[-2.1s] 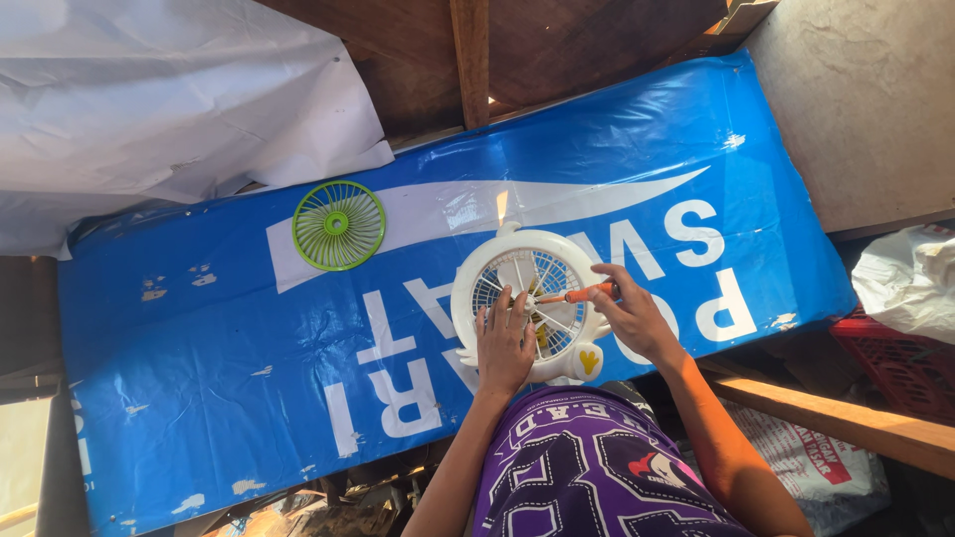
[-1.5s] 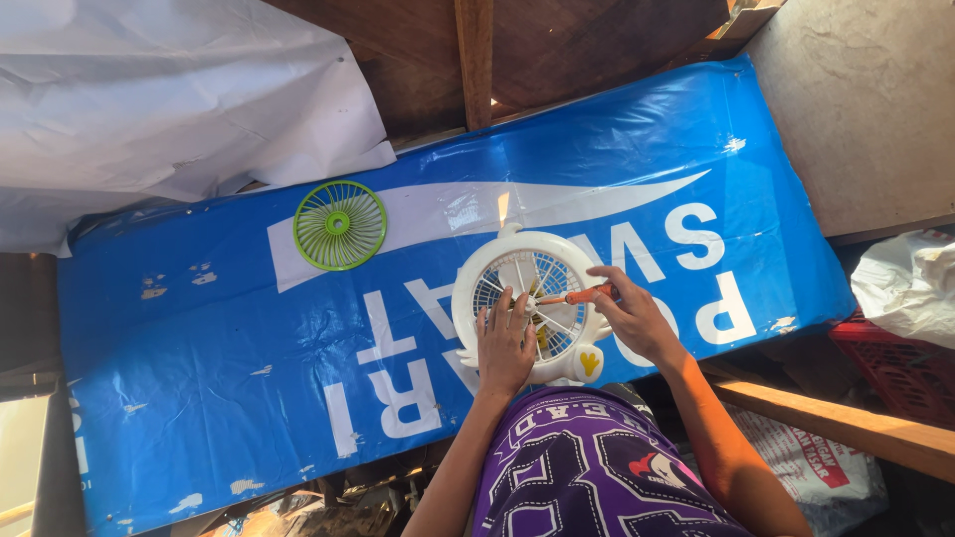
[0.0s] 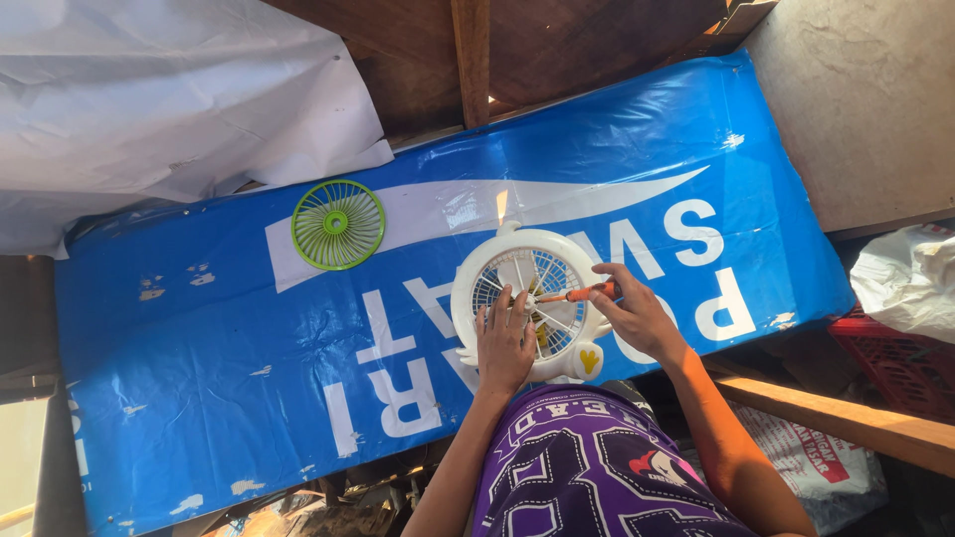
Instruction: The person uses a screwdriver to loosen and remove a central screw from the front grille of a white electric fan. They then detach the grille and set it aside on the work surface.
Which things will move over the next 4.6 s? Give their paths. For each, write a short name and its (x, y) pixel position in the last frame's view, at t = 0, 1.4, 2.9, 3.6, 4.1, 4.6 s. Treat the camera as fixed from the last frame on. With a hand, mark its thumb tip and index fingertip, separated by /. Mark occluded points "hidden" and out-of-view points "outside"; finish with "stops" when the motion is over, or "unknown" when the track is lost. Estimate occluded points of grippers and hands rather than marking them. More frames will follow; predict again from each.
orange-handled screwdriver: (576, 295) (574, 296) (573, 293) (576, 272) (577, 273) (577, 282)
left hand: (532, 327)/(524, 292) (531, 326)/(523, 293) (532, 325)/(524, 290) (546, 312)/(531, 281) stops
right hand: (595, 293)/(595, 275) (594, 294)/(589, 273) (589, 289)/(589, 270) (583, 261)/(581, 252) (585, 260)/(583, 252) (590, 267)/(591, 258)

